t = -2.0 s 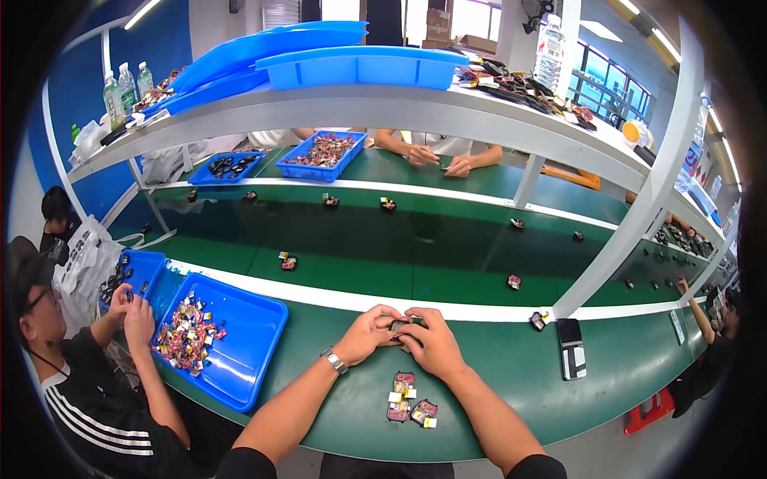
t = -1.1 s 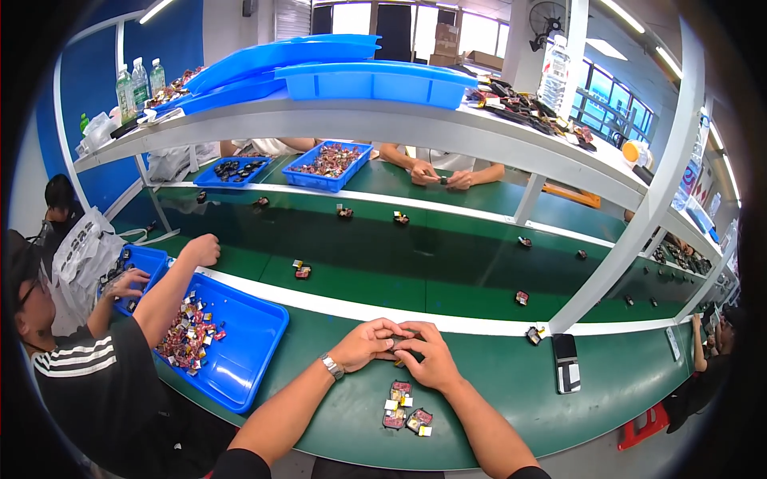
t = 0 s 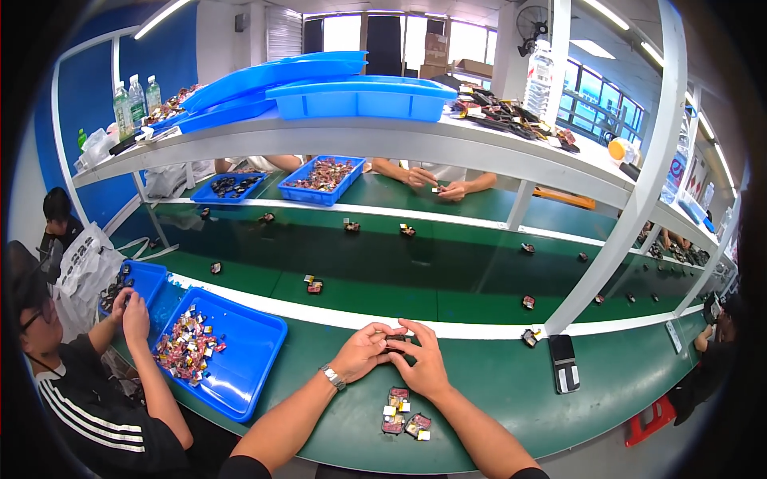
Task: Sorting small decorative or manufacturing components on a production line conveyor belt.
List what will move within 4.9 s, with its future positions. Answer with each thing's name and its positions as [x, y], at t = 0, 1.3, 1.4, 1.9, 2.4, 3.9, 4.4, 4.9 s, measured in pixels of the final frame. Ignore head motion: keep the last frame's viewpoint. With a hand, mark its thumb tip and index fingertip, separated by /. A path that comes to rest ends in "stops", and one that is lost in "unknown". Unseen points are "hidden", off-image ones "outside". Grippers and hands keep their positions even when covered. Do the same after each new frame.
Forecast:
small black casing with red circuit board: [395, 344] [399, 342] [400, 342] [420, 341] [399, 343] [499, 296] stops
small black casing with red circuit board: [314, 286] [314, 286] [314, 286] [314, 286] [314, 286] [392, 349] [405, 346] [403, 349]

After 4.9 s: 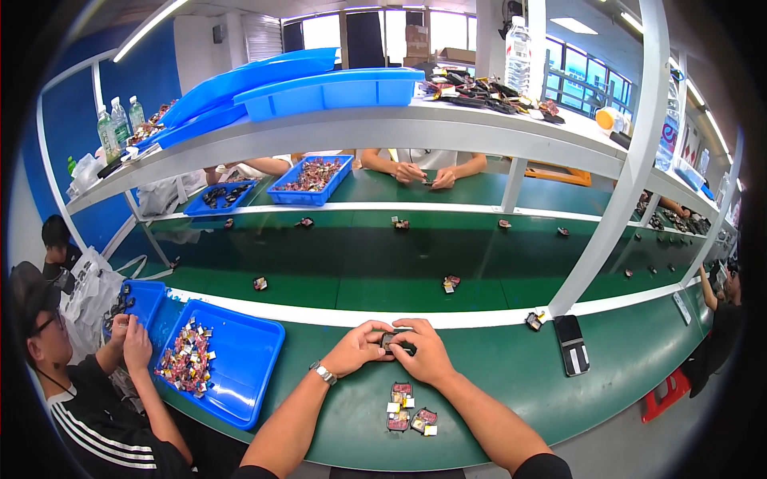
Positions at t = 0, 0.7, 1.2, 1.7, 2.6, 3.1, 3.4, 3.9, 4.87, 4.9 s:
small black casing with red circuit board: [391, 342] [391, 338] [395, 335] [394, 336] [389, 335] [391, 337] [392, 335] [392, 336] [443, 289] [443, 289]
small black casing with red circuit board: [260, 284] [260, 284] [260, 284] [260, 284] [260, 284] [260, 284] [260, 284] [260, 284] [311, 290] [314, 289]
left hand: [382, 349]/[392, 330] [381, 339]/[389, 326] [383, 339]/[388, 327] [383, 338]/[388, 328] [381, 333]/[388, 324] [385, 336]/[390, 327] [386, 333]/[387, 326] [390, 339]/[391, 329] [355, 313]/[355, 328] [354, 312]/[355, 326]
right hand: [395, 348]/[395, 342] [393, 346]/[391, 339] [391, 343]/[391, 337] [389, 346]/[387, 338] [396, 341]/[395, 333] [397, 338]/[395, 331] [394, 338]/[392, 330] [398, 334]/[398, 323] [327, 295]/[339, 277] [328, 295]/[339, 276]

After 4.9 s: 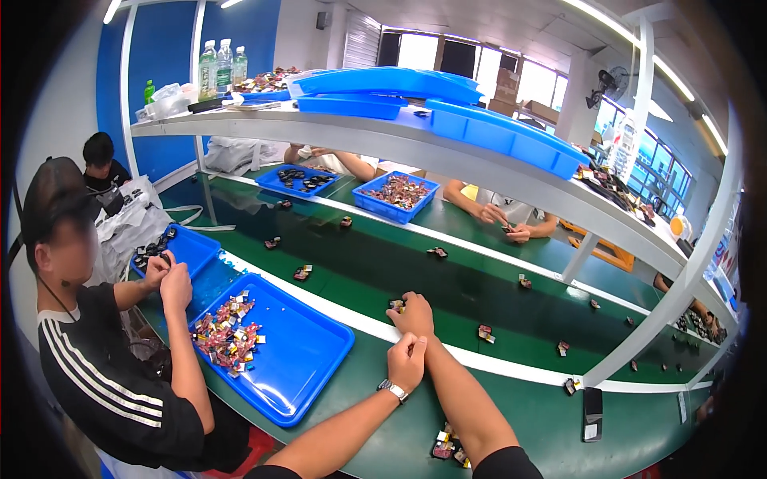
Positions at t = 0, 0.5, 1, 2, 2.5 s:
small black casing with red circuit board: [397, 307] [479, 373] [517, 377] stops
left hand: [421, 338]/[417, 351] [444, 359]/[448, 360] [444, 373]/[455, 356] [447, 375]/[454, 365] [444, 369]/[451, 362]
right hand: [389, 312]/[405, 297] [457, 379]/[458, 356] [458, 377]/[462, 368] [456, 383]/[459, 378] [452, 380]/[456, 375]

